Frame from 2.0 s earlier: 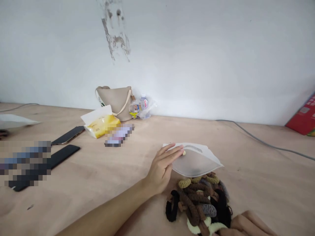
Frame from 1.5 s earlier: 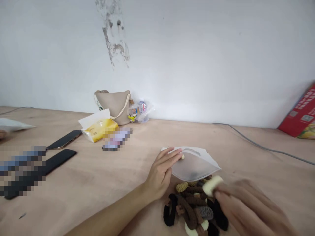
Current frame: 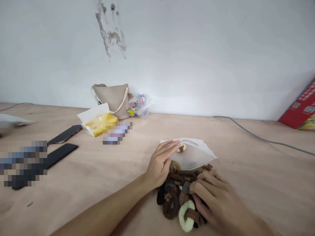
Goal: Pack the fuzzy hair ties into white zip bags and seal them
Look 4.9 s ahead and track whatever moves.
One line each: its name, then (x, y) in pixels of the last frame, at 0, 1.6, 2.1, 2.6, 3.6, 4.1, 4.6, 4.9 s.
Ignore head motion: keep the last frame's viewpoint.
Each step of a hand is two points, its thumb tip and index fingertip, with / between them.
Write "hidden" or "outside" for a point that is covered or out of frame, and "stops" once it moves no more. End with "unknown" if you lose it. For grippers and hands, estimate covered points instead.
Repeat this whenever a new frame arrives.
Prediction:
white zip bag: (191, 154) (190, 154) (179, 147) (182, 148) (187, 150) (192, 155) (193, 161) (194, 161)
brown fuzzy hair tie: (171, 203) (171, 203) (171, 203) (171, 203) (171, 203) (171, 203) (217, 197) (204, 183)
black fuzzy hair tie: hidden (201, 221) outside stops
left hand: (168, 155)/(184, 146) (165, 152)/(180, 140) (160, 147)/(170, 133) (162, 147)/(173, 132) (165, 151)/(180, 137) (170, 155)/(184, 144) (171, 163)/(186, 149) (171, 163)/(186, 148)
right hand: (197, 190)/(194, 199) (211, 228)/(201, 227) (194, 190)/(188, 183) (181, 176)/(175, 170) (191, 199)/(190, 167) (250, 227)/(239, 213) (236, 217)/(210, 209) (228, 185)/(213, 178)

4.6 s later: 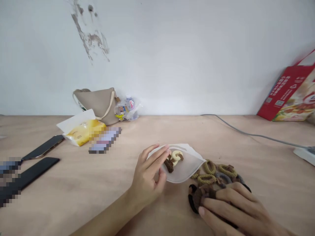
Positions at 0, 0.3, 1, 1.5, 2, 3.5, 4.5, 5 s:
white zip bag: (180, 163) (181, 162) (183, 160) (183, 161) (184, 164) (182, 165) (178, 163) (174, 162)
brown fuzzy hair tie: (203, 197) (191, 183) (171, 161) hidden hidden hidden hidden hidden
brown fuzzy hair tie: hidden hidden (212, 187) (181, 169) (181, 169) (181, 169) (181, 169) hidden
dark brown fuzzy hair tie: hidden hidden hidden (238, 202) (247, 205) (169, 166) (169, 166) hidden
olive fuzzy hair tie: (207, 179) (207, 179) (207, 179) (207, 179) (207, 179) (189, 162) hidden hidden
olive fuzzy hair tie: (227, 170) (227, 170) (227, 170) (227, 170) (227, 170) hidden (209, 154) (164, 165)
left hand: (159, 167)/(173, 152) (160, 167)/(173, 151) (163, 164)/(174, 150) (161, 164)/(173, 150) (160, 166)/(173, 149) (163, 169)/(173, 147) (156, 168)/(166, 143) (154, 165)/(163, 141)
right hand: (218, 215)/(196, 210) (213, 182)/(199, 178) (216, 185)/(207, 186) (230, 183)/(217, 180) (245, 209)/(236, 206) (215, 187)/(199, 182) (212, 169)/(203, 163) (203, 183)/(194, 182)

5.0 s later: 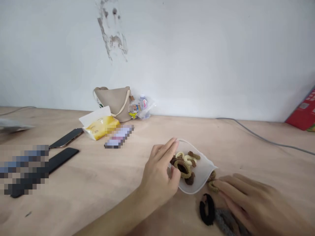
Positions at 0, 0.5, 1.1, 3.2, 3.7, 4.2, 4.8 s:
white zip bag: (192, 167) (192, 167) (189, 166) (203, 174) (205, 175) (205, 173) (205, 176)
olive fuzzy hair tie: (214, 186) (206, 182) (195, 177) stops
olive fuzzy hair tie: (212, 176) (211, 177) (211, 179) (194, 159) hidden hidden hidden
black fuzzy hair tie: hidden hidden hidden outside (250, 210) (219, 188) hidden
left hand: (170, 167)/(180, 143) (171, 166)/(183, 145) (169, 163)/(181, 141) (176, 170)/(192, 148) (178, 171)/(194, 150) (180, 173)/(197, 151) (178, 172)/(194, 150)

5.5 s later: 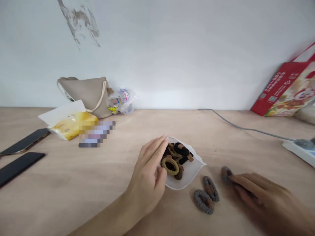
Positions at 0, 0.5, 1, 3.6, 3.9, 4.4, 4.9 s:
white zip bag: (181, 164) (180, 164) (180, 163) (179, 166) (181, 163) (187, 161) (183, 163)
gray fuzzy hair tie: (203, 201) (203, 201) (203, 201) hidden (184, 170) hidden hidden
gray fuzzy hair tie: (227, 174) (200, 150) (203, 148) hidden hidden hidden hidden
left hand: (157, 163)/(170, 140) (157, 163)/(171, 139) (157, 163)/(171, 139) (155, 165)/(167, 135) (153, 162)/(168, 135) (155, 148)/(153, 160) (158, 151)/(159, 155)
right hand: (237, 186)/(224, 176) (211, 178)/(195, 172) (209, 152)/(200, 147) unknown

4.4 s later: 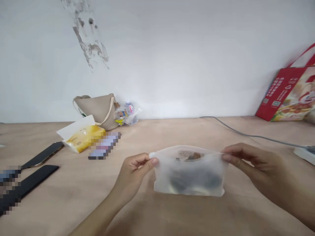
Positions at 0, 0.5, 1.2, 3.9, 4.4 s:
white zip bag: (190, 172) (185, 173) (197, 176) (207, 200) (204, 192)
left hand: (158, 159)/(157, 171) (161, 162)/(163, 165) (154, 187)/(153, 173) outside (211, 219)/(215, 226)
right hand: (223, 156)/(220, 156) (198, 163)/(190, 155) (266, 196)/(249, 184) (266, 219)/(250, 200) (260, 215)/(250, 205)

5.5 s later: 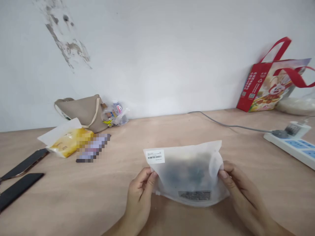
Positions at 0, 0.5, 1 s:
white zip bag: (186, 174) (180, 147) (170, 129)
left hand: (158, 171)/(161, 179) (154, 145)/(154, 154) (150, 133)/(153, 134)
right hand: (219, 171)/(213, 175) (209, 145)/(205, 151) unknown

